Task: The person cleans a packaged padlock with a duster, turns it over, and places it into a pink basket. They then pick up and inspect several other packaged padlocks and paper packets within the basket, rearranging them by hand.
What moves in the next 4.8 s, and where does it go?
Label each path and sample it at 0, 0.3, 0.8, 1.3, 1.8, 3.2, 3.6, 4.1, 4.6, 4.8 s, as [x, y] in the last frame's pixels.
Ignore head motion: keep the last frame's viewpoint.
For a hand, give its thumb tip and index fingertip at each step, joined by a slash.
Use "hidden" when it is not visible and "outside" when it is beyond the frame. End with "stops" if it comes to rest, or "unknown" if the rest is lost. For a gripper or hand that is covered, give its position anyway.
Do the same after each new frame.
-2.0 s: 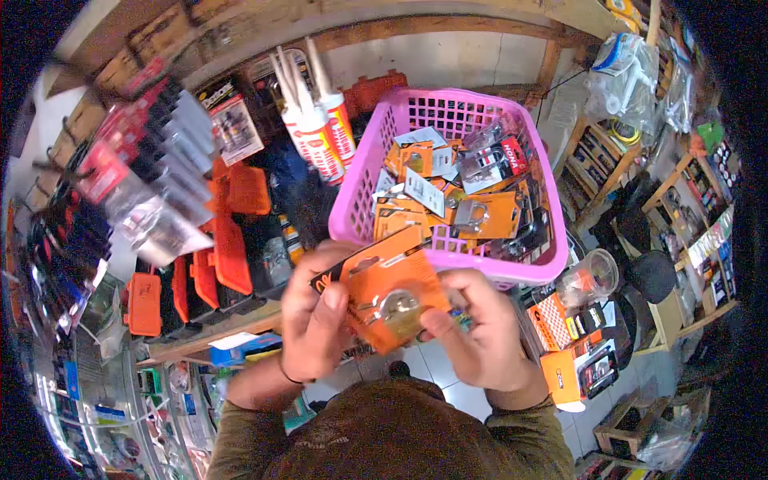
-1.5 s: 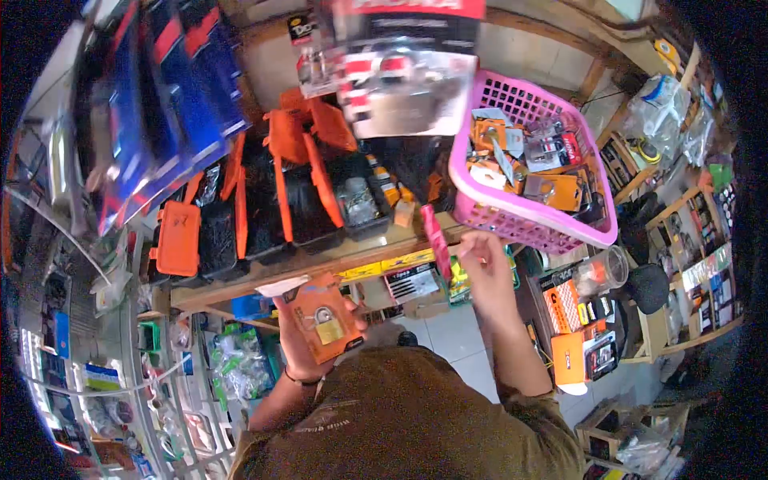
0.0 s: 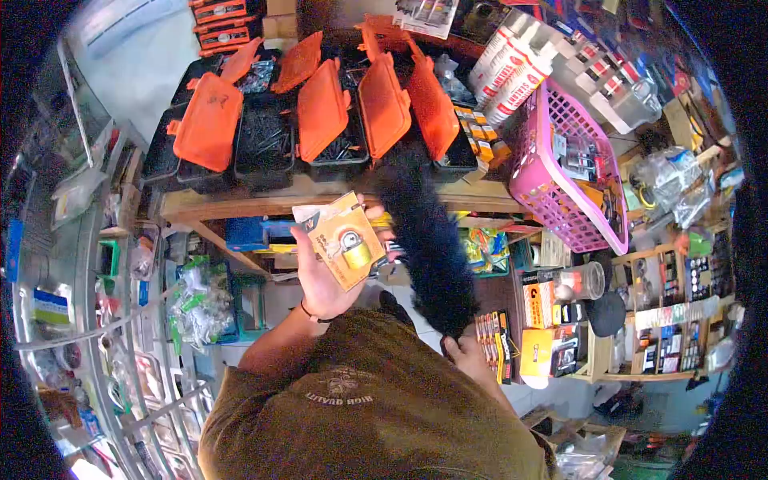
orange packaged padlock: [347, 242] hidden hidden hidden [298, 258] [294, 240] [286, 258] [302, 231] [304, 226] [309, 251]
black feather duster with pink handle: [434, 258] [389, 282] [378, 277] [379, 278] [384, 270] [357, 308] [374, 261] [365, 291] [354, 270] [379, 237]
left hand: [292, 225]/[352, 198] [281, 234]/[333, 195] [274, 220]/[312, 190] [264, 235]/[329, 190] [258, 237]/[307, 197] [248, 232]/[297, 195] [248, 241]/[293, 197] [241, 234]/[300, 181] [249, 232]/[312, 184] [250, 241]/[296, 186]
right hand: [444, 344]/[447, 347] [443, 345]/[449, 344] [436, 339]/[441, 340] [437, 338]/[446, 340] [438, 333]/[442, 327] [428, 338]/[438, 345] [436, 319]/[444, 331] [444, 309]/[442, 313] [428, 313]/[429, 309] [431, 314]/[431, 310]

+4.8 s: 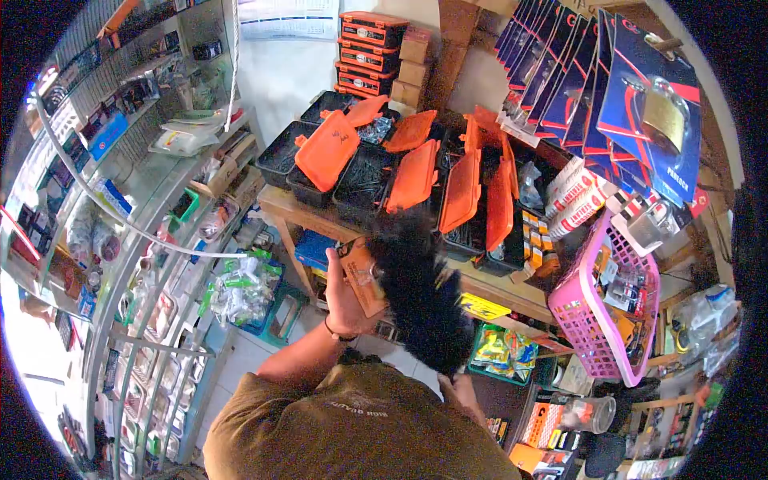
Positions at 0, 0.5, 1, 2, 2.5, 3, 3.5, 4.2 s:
orange packaged padlock: [364, 277] [368, 275] [382, 266] [433, 264] [437, 275] [443, 273] [413, 261] [372, 244]
black feather duster with pink handle: [422, 300] [421, 300] [422, 295] [414, 327] [404, 339] [413, 341] [433, 317] [453, 295]
left hand: [326, 248]/[375, 228] [328, 248]/[378, 227] [335, 237]/[405, 217] [380, 240]/[451, 235] [386, 245]/[467, 244] [396, 242]/[475, 243] [414, 234]/[481, 230] [342, 209]/[402, 198]
right hand: [437, 382]/[439, 380] [441, 382]/[442, 379] [445, 381]/[449, 379] [456, 391]/[463, 398] [457, 396]/[462, 399] [460, 401]/[467, 405] [457, 399]/[463, 403] [436, 379]/[438, 392]

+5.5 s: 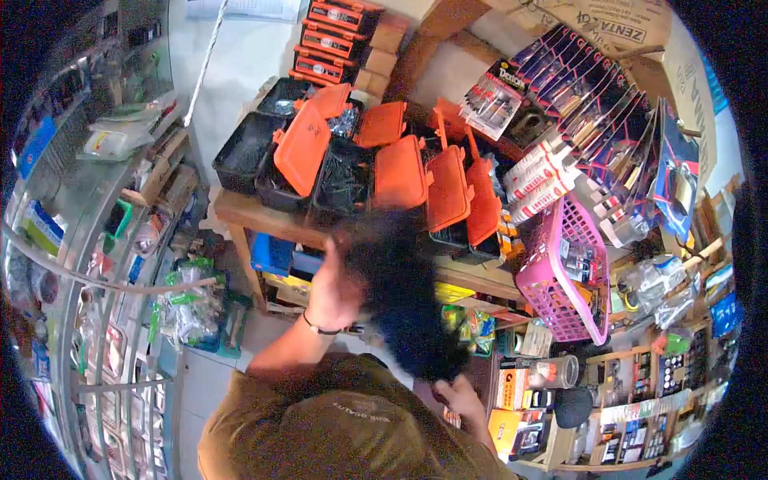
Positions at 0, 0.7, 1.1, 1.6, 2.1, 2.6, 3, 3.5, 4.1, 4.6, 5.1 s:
orange packaged padlock: hidden [348, 285] [352, 257] [337, 258] [301, 274] [331, 257] [326, 274] [340, 284] [348, 279] [355, 272] [347, 262]
black feather duster with pink handle: [406, 304] [404, 302] [372, 313] [360, 317] [376, 290] [351, 312] [383, 297] [390, 302] [349, 336] stops
left hand: [333, 237]/[367, 226] [299, 240]/[368, 224] [281, 241]/[354, 222] [263, 241]/[335, 220] [247, 243]/[319, 216] [252, 240]/[330, 209] [277, 232]/[351, 209] [290, 238]/[364, 223] [283, 252]/[359, 236] [286, 241]/[369, 226] [285, 230]/[360, 217]
right hand: [434, 385]/[435, 389] [426, 385]/[433, 394] [415, 381]/[418, 388] [403, 385]/[414, 388] [408, 367]/[414, 366] [416, 368]/[426, 371] [415, 377]/[422, 383] [410, 378]/[420, 389] [404, 388]/[414, 395] [405, 394]/[416, 393] [408, 389]/[419, 385]

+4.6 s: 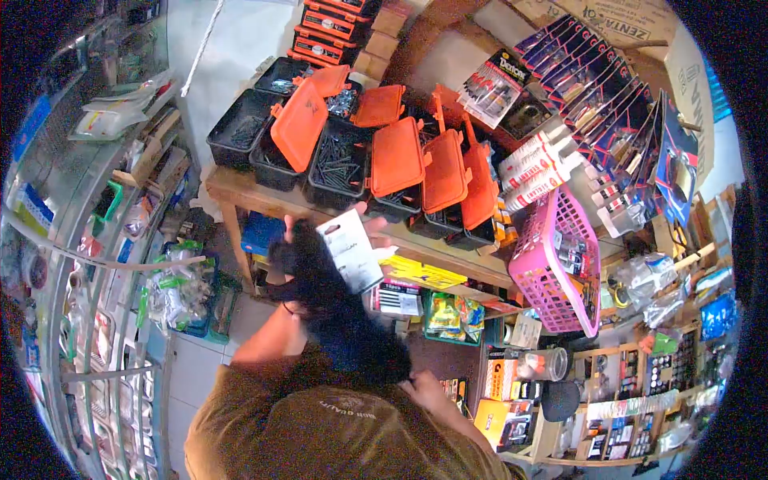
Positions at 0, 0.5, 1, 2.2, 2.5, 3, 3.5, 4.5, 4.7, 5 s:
orange packaged padlock: [350, 251] [342, 240] [339, 233] [300, 240] [319, 227] [339, 228] [397, 234] [510, 307] [518, 289] [539, 247]
black feather duster with pink handle: [346, 314] [340, 316] [342, 311] [372, 281] [341, 303] [358, 300] [365, 281] [563, 261] stops
left hand: [280, 217]/[365, 204] [279, 205]/[357, 194] [272, 198]/[355, 188] [250, 193]/[337, 178] [251, 195]/[339, 179] [274, 194]/[362, 187] [335, 206]/[410, 198] [525, 277]/[509, 280] [534, 289]/[510, 259] [530, 285]/[523, 178]
right hand: [396, 381]/[407, 379] [399, 375]/[410, 371] [405, 372]/[420, 371] [402, 360]/[412, 359] [398, 365]/[411, 366] [405, 367]/[416, 366] [435, 357]/[443, 360] [609, 306]/[621, 297] [612, 319]/[628, 304] [541, 298]/[567, 262]

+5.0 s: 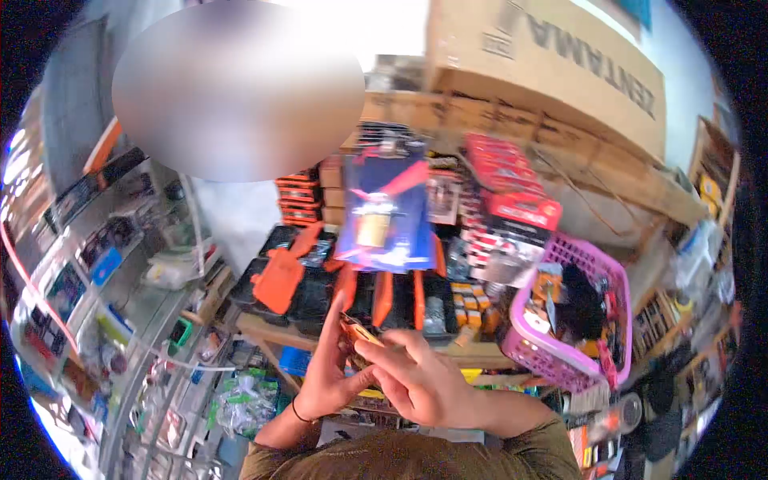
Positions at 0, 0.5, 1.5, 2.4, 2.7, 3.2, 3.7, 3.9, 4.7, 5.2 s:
orange packaged padlock: [359, 337] [232, 247] [287, 157] hidden hidden hidden hidden hidden hidden hidden
orange packaged padlock: [543, 327] [543, 327] [543, 327] [543, 327] [543, 327] [544, 326] [552, 310] [565, 289] [596, 309] [525, 359]
left hand: [383, 368]/[338, 292] [234, 262]/[182, 201] [285, 158]/[269, 132] [547, 357]/[552, 348] [557, 324]/[568, 316] [533, 313]/[534, 310] [553, 298]/[552, 297] [562, 273]/[557, 274] [584, 261]/[607, 266] [513, 312]/[550, 325]
right hand: [384, 377]/[370, 345] [235, 231]/[235, 211] [294, 138]/[298, 149] [505, 414]/[511, 396] [600, 376]/[604, 366] [565, 337]/[561, 336] [557, 326]/[560, 302] [560, 315]/[572, 269] [578, 336]/[608, 276] [617, 338]/[629, 333]

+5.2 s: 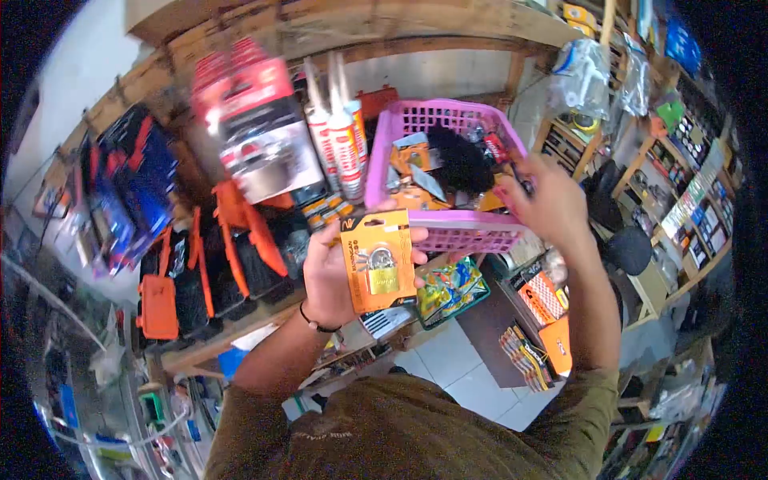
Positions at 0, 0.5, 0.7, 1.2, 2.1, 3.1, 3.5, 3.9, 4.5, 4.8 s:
black feather duster with pink handle: [466, 167] [473, 161] [486, 154] [349, 353] [302, 344] [295, 323] [292, 370] [296, 316] [299, 346] [300, 362]
orange packaged padlock: [379, 262] [281, 362] [260, 368] [247, 358] [185, 377] [188, 369] [187, 351] [191, 361] [191, 355] [190, 352]
left hand: [332, 215]/[398, 204] [242, 348]/[285, 322] [222, 357]/[255, 332] [217, 353]/[240, 330] [158, 371]/[170, 336] [161, 381]/[161, 351] [155, 360]/[165, 320] [150, 368]/[162, 321] [165, 363]/[175, 323] [161, 362]/[170, 324]
right hand: [509, 180]/[525, 169] [477, 189]/[493, 187] [500, 206]/[505, 200] [382, 411]/[392, 421] [326, 405]/[349, 409] [333, 392]/[356, 392] [342, 389]/[364, 386] [342, 386]/[362, 384] [348, 388]/[364, 391] [348, 390]/[374, 389]

